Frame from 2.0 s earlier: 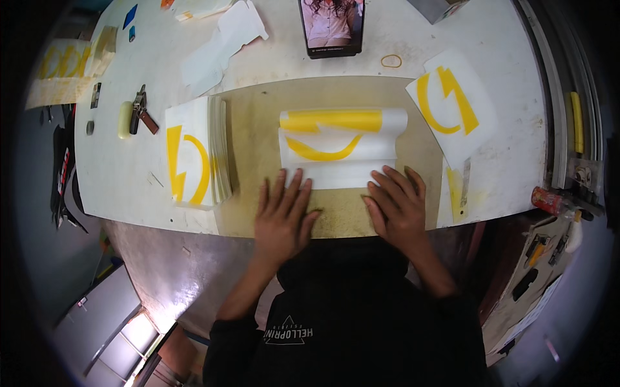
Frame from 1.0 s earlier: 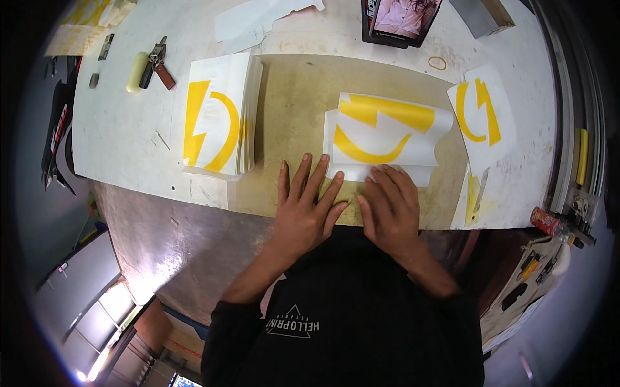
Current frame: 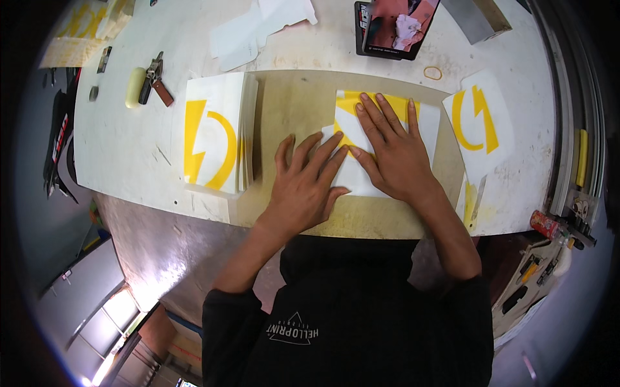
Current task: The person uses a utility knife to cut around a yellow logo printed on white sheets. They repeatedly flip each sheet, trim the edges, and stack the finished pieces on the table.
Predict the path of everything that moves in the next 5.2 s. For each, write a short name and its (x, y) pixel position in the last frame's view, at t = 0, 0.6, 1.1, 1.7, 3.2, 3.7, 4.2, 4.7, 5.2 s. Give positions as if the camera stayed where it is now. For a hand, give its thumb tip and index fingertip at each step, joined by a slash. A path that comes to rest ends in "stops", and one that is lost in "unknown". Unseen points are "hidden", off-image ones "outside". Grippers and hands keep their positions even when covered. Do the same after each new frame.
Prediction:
white sheet with yellow logo: (384, 141) (379, 144) (380, 145) (372, 166) (366, 165) (373, 164) (376, 163) (377, 165) (400, 173)
translucent yellow plastic scraper: (470, 205) (470, 205) (470, 205) (470, 205) (470, 205) (470, 205) (464, 196) (387, 177) (366, 171)
left hand: (343, 191)/(344, 147) (333, 196)/(338, 99) (347, 191)/(354, 114) (344, 209)/(349, 189) (371, 222)/(371, 193) (365, 187)/(355, 141) (366, 184)/(354, 139) (368, 186)/(353, 139) (395, 142)/(399, 128)
right hand: (354, 150)/(360, 110) (359, 178)/(376, 138) (405, 195)/(413, 164) (383, 215)/(389, 191) (385, 157)/(386, 133) (362, 184)/(374, 148) (460, 212)/(468, 210) (389, 211)/(393, 200) (381, 205)/(372, 187)

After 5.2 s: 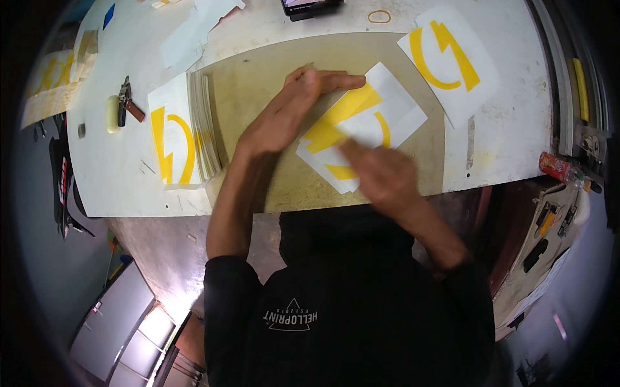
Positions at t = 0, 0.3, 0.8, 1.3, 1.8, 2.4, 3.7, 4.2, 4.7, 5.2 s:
white sheet with yellow logo: (361, 128) (363, 128) (350, 142) (349, 141) (335, 123) (336, 124) (173, 136) stops
white sheet with yellow logo: (449, 60) (449, 60) (449, 60) (449, 60) (449, 60) (449, 60) (451, 58) (450, 60) (373, 105) (360, 142)
translucent yellow plastic scraper: (326, 134) (343, 206) (356, 204) (429, 156) (400, 174) (349, 202) (438, 151) stops
left hand: (342, 94)/(354, 81) (347, 132)/(362, 104) (351, 172)/(347, 135) (351, 198)/(353, 152) (355, 166)/(351, 130) (354, 160)/(350, 126) (190, 188)/(186, 174) (332, 170)/(329, 148) (313, 112)/(331, 106) (290, 128)/(310, 132)
right hand: (358, 168)/(339, 150) (374, 224)/(357, 213) (385, 215)/(375, 203) (444, 176)/(449, 159) (414, 195)/(420, 182) (368, 220)/(370, 206) (451, 114)/(467, 96) (448, 110)/(451, 97) (403, 169)/(403, 159) (417, 144)/(420, 144)

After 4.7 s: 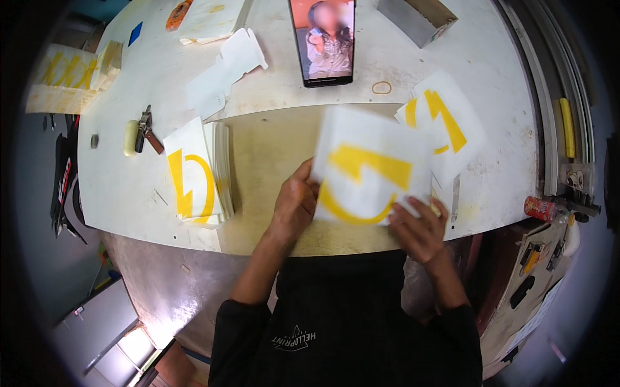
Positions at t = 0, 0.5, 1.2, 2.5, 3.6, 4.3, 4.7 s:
white sheet with yellow logo: (371, 169) (357, 200) (355, 204) (350, 164) (347, 182) (345, 182) (339, 174)
left hand: (321, 174)/(335, 168) (298, 184)/(315, 188) (293, 184)/(290, 177) (336, 212)/(344, 197) (309, 244)/(308, 224) (315, 221)/(306, 217) (320, 219)/(313, 182)
right hand: (394, 223)/(394, 215) (407, 201)/(410, 200) (402, 208)/(394, 191) (386, 212)/(398, 195) (334, 241)/(331, 222) (423, 168)/(407, 126) (361, 193)/(358, 172)

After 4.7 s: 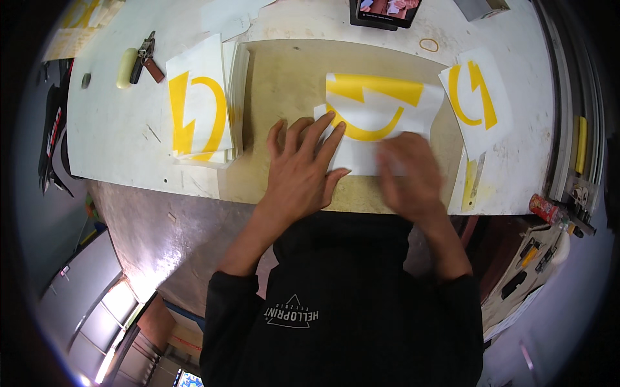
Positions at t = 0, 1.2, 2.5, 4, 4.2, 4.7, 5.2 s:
white sheet with yellow logo: (378, 121) (384, 126) (373, 139) stops
left hand: (341, 170)/(340, 126) (333, 153)/(344, 138) (349, 190)/(357, 168) (349, 201)/(350, 170) (370, 204)/(369, 171) (365, 172)/(368, 144) (367, 165)/(353, 116)
right hand: (393, 147)/(396, 123) (411, 160)/(406, 149) (393, 190)/(396, 176) (397, 195)/(410, 164) (397, 190)/(408, 162) (382, 114)/(384, 105) (421, 160)/(440, 132)

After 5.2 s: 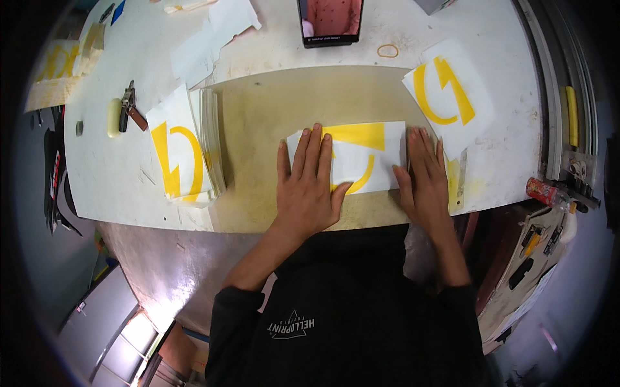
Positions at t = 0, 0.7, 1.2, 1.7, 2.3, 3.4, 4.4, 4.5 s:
white sheet with yellow logo: (349, 159) (343, 156) (358, 149) (363, 156) (352, 176) (339, 157) stops
translucent yellow plastic scraper: (452, 179) (378, 138) (406, 172) (328, 200) (356, 239) (426, 188) (393, 207) (392, 207)
left hand: (345, 184)/(324, 138) (346, 182)/(317, 135) (356, 193)/(322, 149) (351, 125)/(363, 110) (349, 201)/(349, 163) (361, 206)/(368, 186) (351, 199)/(381, 190) (352, 199)/(381, 191)
right hand: (398, 169)/(414, 138) (379, 161)/(379, 144) (419, 192)/(427, 182) (355, 209)/(344, 196) (378, 248)/(373, 240) (438, 202)/(446, 189) (403, 223)/(411, 209) (405, 221)/(412, 207)

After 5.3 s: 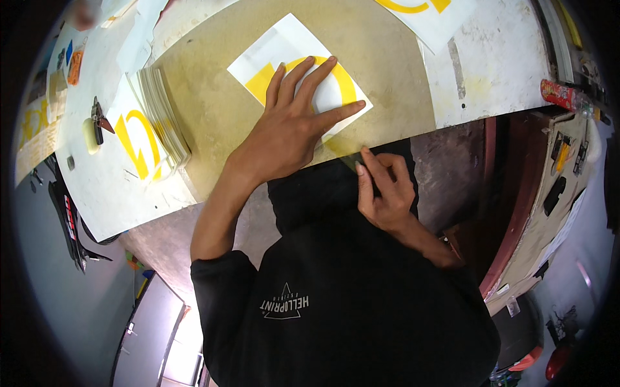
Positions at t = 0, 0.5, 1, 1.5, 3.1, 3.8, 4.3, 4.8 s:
white sheet with yellow logo: (300, 81) (300, 85) (312, 95) (108, 115) (128, 131) stops
white sheet with yellow logo: (426, 8) (426, 8) (426, 8) (426, 8) (314, 81) (338, 76) (334, 96) (337, 107)
translucent yellow plastic scraper: (343, 151) (456, 105) (422, 104) (418, 96) (473, 75) stops
left hand: (315, 126)/(361, 108) (324, 127)/(348, 96) (351, 146)/(349, 127) (129, 175)/(114, 180) (232, 73)/(258, 70) (258, 85)/(276, 81) (277, 107)/(279, 86) (274, 101)/(276, 82)
right hand: (361, 170)/(364, 148) (457, 130)/(469, 114) (439, 123)/(447, 105) (437, 113)/(443, 94) (377, 59)/(377, 57) (410, 66)/(406, 62) (369, 131)/(352, 98) (367, 132)/(351, 91)

